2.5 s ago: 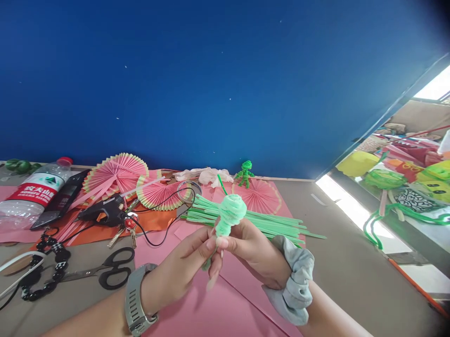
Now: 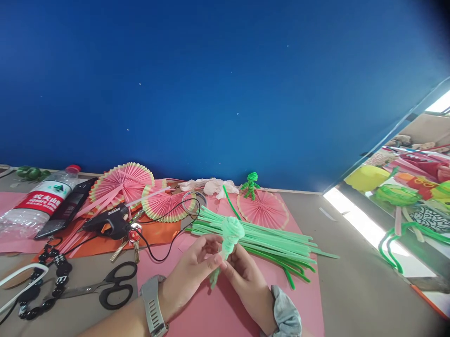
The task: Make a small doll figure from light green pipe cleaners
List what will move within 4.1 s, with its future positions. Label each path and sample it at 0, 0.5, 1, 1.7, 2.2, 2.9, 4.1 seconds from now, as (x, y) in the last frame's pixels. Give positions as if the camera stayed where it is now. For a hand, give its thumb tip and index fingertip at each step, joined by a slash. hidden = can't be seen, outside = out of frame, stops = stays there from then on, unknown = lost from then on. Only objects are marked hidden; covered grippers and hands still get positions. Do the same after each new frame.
light green pipe cleaner doll: (229, 241) (221, 241) (225, 245) (229, 252) (236, 243) (237, 236) (231, 242)
left hand: (224, 254)/(225, 244) (215, 245)/(216, 262) (226, 259)/(227, 269) (221, 255)/(219, 276) (201, 233)/(204, 244) (210, 243)/(203, 233) (213, 254)/(216, 262)
right hand: (220, 259)/(220, 260) (235, 249)/(232, 263) (230, 252)/(228, 256) (230, 252)/(225, 259) (238, 243)/(230, 244) (241, 242)/(232, 245) (234, 251)/(238, 269)

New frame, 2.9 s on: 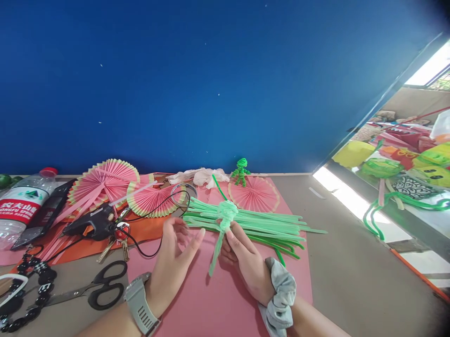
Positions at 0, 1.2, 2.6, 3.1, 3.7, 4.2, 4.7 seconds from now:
light green pipe cleaner doll: (225, 224) (219, 231) (203, 231) (199, 226) (210, 225) (206, 228) (204, 228)
left hand: (198, 233)/(191, 224) (201, 244)/(205, 251) (204, 236)/(210, 239) (201, 231)/(204, 236) (213, 245)/(216, 233) (207, 244)/(215, 244) (202, 234)/(199, 260)
right hand: (229, 229)/(221, 233) (223, 239)/(228, 255) (217, 242)/(217, 254) (230, 237)/(229, 231) (218, 253)/(215, 254) (216, 255)/(218, 261) (221, 260)/(220, 265)

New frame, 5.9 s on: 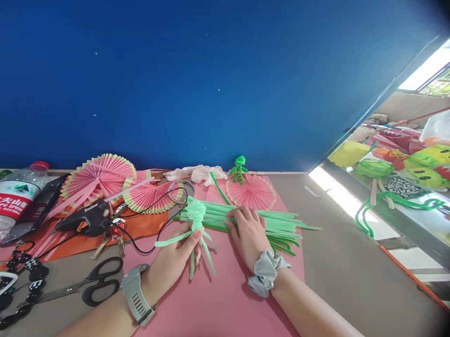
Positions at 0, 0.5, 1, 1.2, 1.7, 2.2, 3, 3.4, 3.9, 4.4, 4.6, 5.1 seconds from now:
light green pipe cleaner doll: (197, 224) (196, 222) (203, 225) (206, 226) (213, 233) (212, 235) (217, 238) (209, 233) (204, 224) stops
single light green pipe cleaner: hidden (262, 221) (253, 230) (259, 229) (257, 225) (257, 225) (257, 224) (253, 226) (255, 225) stops
left hand: (202, 230)/(201, 244) (201, 230)/(203, 245) (205, 233)/(207, 246) (207, 235)/(209, 252) (212, 246)/(214, 261) (215, 248)/(212, 270) (215, 253)/(216, 264) (211, 247)/(207, 268) (207, 237)/(217, 244) (207, 242)/(219, 242) (205, 244)/(215, 238) (206, 243)/(215, 231)
right hand: (231, 219)/(228, 217) (242, 217)/(243, 218) (227, 239)/(218, 240) (227, 241)/(215, 245) (222, 241)/(219, 245) (222, 246)/(218, 252) (221, 244)/(224, 257) (223, 245)/(219, 252) (225, 238)/(224, 243) (223, 237)/(222, 240) (223, 235)/(222, 238) (222, 241)/(217, 243)

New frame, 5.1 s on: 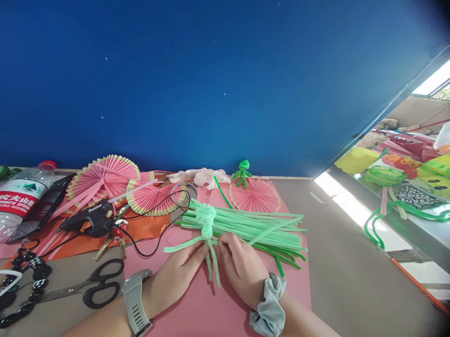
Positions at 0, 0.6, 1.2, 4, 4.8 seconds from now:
left hand: (208, 248)/(218, 237) (215, 251)/(221, 231) (206, 236)/(218, 234) unknown
right hand: (225, 247)/(220, 249) (226, 246)/(222, 247) (224, 254)/(222, 259) (213, 251)/(213, 256) (219, 249)/(217, 253)

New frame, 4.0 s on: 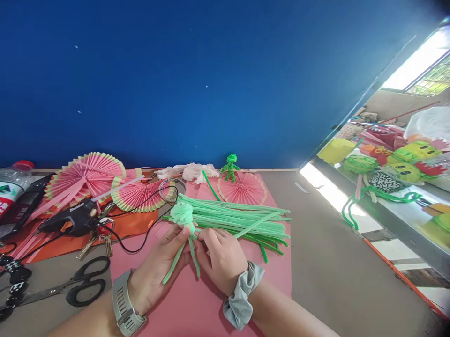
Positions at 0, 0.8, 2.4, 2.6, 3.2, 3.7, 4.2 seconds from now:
light green pipe cleaner doll: (186, 223) (185, 225) (188, 226) (188, 226) (189, 228) (194, 237) (190, 230)
single light green pipe cleaner: (246, 230) (246, 230) (244, 226) (243, 226) (242, 225) (245, 222) (244, 214)
right hand: (199, 242)/(199, 247) (205, 239)/(202, 243) (209, 246)/(205, 243) (209, 241)/(207, 241) (207, 242)/(198, 234) (208, 234)/(203, 238) (214, 227)/(213, 216)

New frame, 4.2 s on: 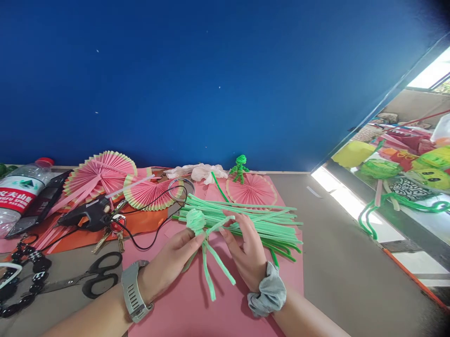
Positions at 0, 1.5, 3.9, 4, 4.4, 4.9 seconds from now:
light green pipe cleaner doll: (200, 230) (204, 238) (195, 231) (193, 229) stops
single light green pipe cleaner: (256, 217) (253, 213) (244, 223) (243, 219) (283, 241) (259, 249)
left hand: (203, 234)/(205, 245) (209, 245)/(208, 257) (197, 234)/(206, 248) (196, 231)/(205, 246) (192, 232)/(199, 241) (195, 232)/(197, 242)
right hand: (225, 229)/(224, 217) (216, 239)/(217, 235) unknown

